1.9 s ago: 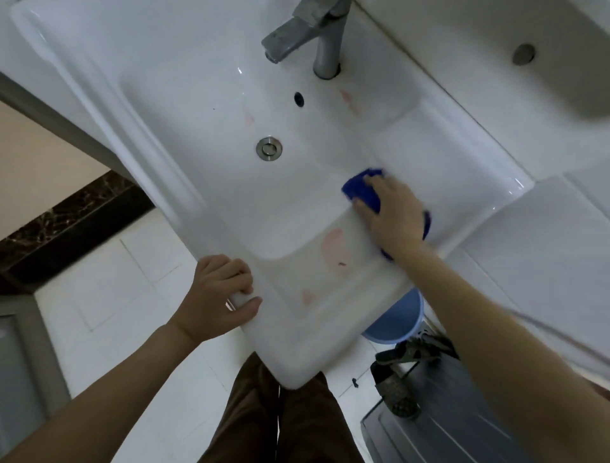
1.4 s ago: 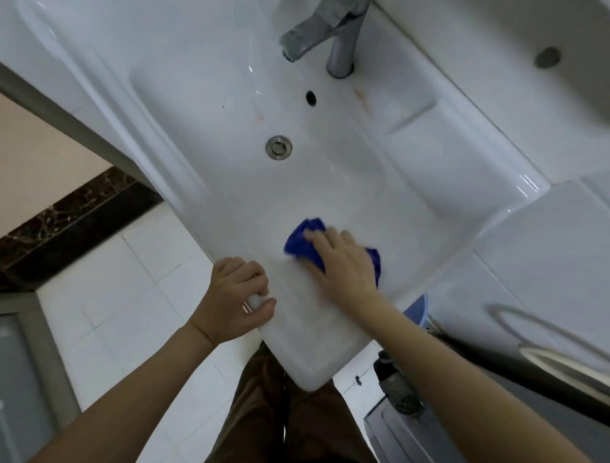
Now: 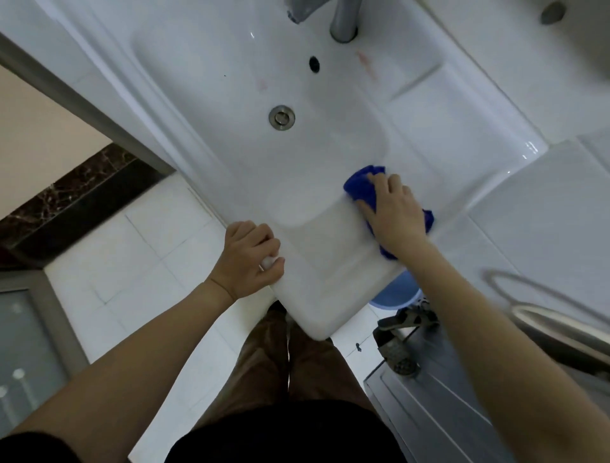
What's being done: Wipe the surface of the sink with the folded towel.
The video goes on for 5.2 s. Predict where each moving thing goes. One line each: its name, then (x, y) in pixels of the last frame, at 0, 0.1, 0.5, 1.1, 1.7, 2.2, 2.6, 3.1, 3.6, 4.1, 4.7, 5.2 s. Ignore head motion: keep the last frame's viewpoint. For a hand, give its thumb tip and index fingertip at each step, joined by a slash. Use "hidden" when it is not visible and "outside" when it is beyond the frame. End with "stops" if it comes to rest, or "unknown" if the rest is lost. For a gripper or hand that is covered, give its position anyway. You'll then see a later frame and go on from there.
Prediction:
blue towel: (383, 203) (340, 243) (415, 227) (416, 227) (351, 219) (342, 198) (409, 161) (453, 202) (414, 228) (400, 187) (413, 169) (328, 256)
left hand: (279, 251)/(269, 253) (278, 253)/(268, 254) (277, 252)/(267, 255) (277, 251)/(269, 254) (276, 252)/(270, 254) (278, 254)/(268, 255) (277, 253)/(267, 254) (277, 253)/(267, 255) (278, 254)/(270, 255) (277, 252)/(269, 254) (277, 252)/(268, 255) (281, 264)/(272, 263)
right hand: (362, 195)/(376, 174) (322, 245)/(326, 219) (400, 227)/(401, 209) (405, 231)/(412, 218) (325, 222)/(334, 198) (320, 198)/(330, 176) (388, 156)/(406, 139) (430, 195)/(445, 176) (396, 231)/(410, 217) (382, 172)/(399, 153) (395, 160)/(413, 144) (311, 259)/(317, 237)

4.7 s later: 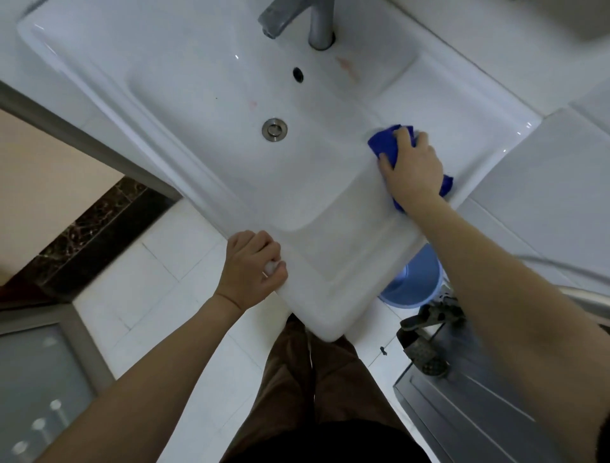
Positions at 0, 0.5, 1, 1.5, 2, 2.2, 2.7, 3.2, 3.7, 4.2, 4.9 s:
blue towel: (405, 160) (330, 257) (357, 307) (121, 436) outside outside outside outside outside (101, 120) (250, 104)
left hand: (278, 257)/(270, 261) (283, 269)/(275, 269) (206, 350)/(218, 336) outside outside outside outside outside outside (27, 32)/(84, 52) (167, 23)/(185, 9)
right hand: (386, 154)/(402, 136) (313, 260)/(317, 239) (340, 278)/(343, 271) (80, 430)/(83, 417) outside outside outside outside outside (120, 91)/(124, 103) (256, 83)/(274, 95)

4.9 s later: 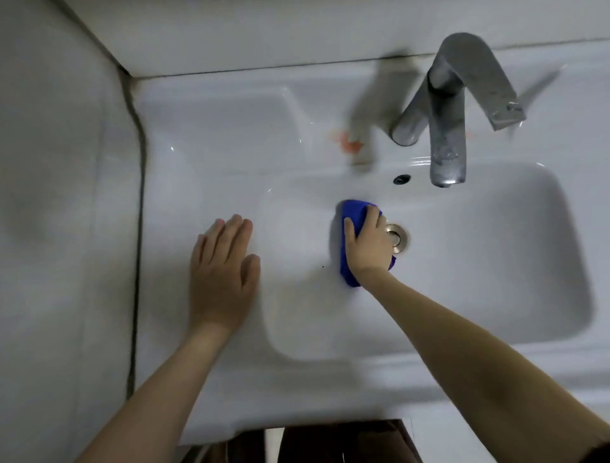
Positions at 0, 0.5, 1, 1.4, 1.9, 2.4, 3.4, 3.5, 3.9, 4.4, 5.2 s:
blue towel: (359, 241) (378, 243) (357, 333) (397, 315) (496, 292) (421, 230) (485, 252) (484, 227) (357, 212) (348, 328) (312, 170)
left hand: (247, 256)/(244, 225) (250, 256)/(245, 223) (246, 256)/(245, 224) (247, 256)/(244, 223) (245, 253)/(243, 223) (244, 253)/(243, 222) (244, 256)/(242, 223) (244, 255)/(242, 223) (245, 255)/(242, 224) (247, 258)/(244, 227) (253, 203)/(251, 171)
right hand: (351, 218)/(368, 211) (367, 226)/(381, 217) (335, 338)/(321, 318) (376, 311)/(373, 293) (470, 287)/(462, 263) (418, 216)/(433, 207) (463, 243)/(477, 224) (469, 219)/(489, 203) (376, 198)/(395, 208) (325, 318)/(321, 304) (310, 148)/(321, 131)

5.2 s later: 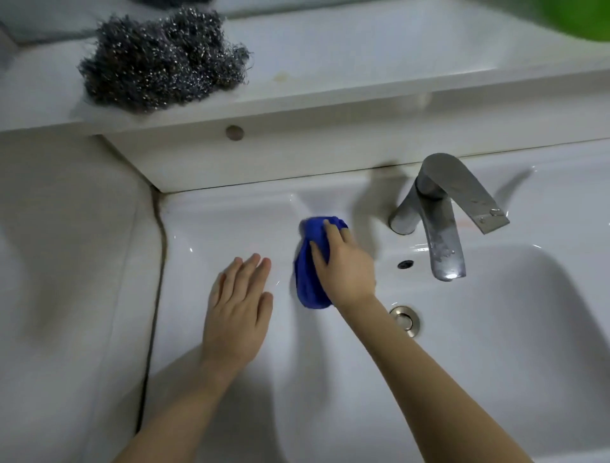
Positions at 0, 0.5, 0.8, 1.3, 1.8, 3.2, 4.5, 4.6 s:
blue towel: (319, 261) (347, 263) (321, 254) (326, 263) (317, 252) (528, 286) (535, 205) (525, 212)
left hand: (263, 294)/(262, 263) (264, 292)/(261, 261) (264, 292)/(261, 260) (264, 291)/(261, 260) (263, 292)/(260, 261) (348, 264)/(339, 236) (355, 258)/(348, 233) (355, 257)/(348, 233)
right hand: (316, 241)/(326, 224) (348, 253)/(355, 235) (317, 239)/(330, 224) (333, 245)/(342, 229) (307, 231)/(327, 222) (524, 253)/(536, 246) (529, 203)/(519, 176) (511, 212)/(508, 185)

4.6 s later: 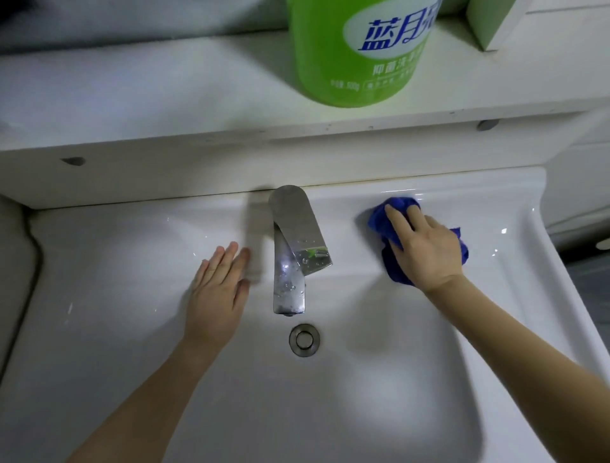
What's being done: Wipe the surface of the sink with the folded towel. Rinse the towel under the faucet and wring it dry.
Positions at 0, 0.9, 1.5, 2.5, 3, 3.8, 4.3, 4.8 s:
blue towel: (412, 240) (346, 261) (363, 276) (381, 253) (378, 391) (410, 433) (296, 371) (275, 348)
chrome faucet lever handle: (300, 228) (300, 228) (300, 228) (300, 228) (300, 228) (298, 215) stops
left hand: (241, 279)/(243, 252) (242, 280)/(243, 252) (243, 281)/(242, 254) (242, 279)/(244, 252) (228, 261)/(234, 248) (309, 240)/(317, 254) (220, 279)/(240, 296) (270, 318)/(275, 319)
right hand: (401, 239)/(397, 211) (341, 246)/(350, 232) (355, 262)/(366, 243) (372, 235)/(381, 225) (377, 351)/(383, 360) (410, 385)/(413, 394) (298, 327)/(298, 336) (297, 322)/(285, 329)

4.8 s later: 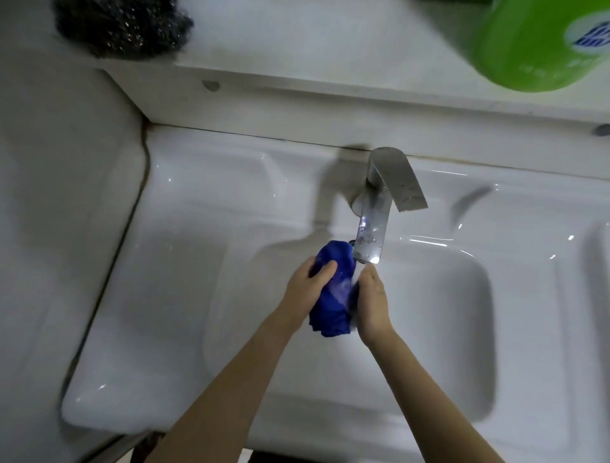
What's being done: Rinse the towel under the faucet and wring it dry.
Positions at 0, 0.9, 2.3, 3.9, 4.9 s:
blue towel: (334, 289) (336, 299) (339, 287) (350, 312) (343, 311)
left hand: (335, 264)/(336, 266) (328, 284)/(329, 258) (336, 249)/(344, 270) (333, 274)/(340, 280) (334, 275)/(338, 284)
right hand: (356, 273)/(346, 275) (360, 282)/(355, 282) (326, 274)/(331, 289) (347, 266)/(351, 278) (339, 266)/(344, 285)

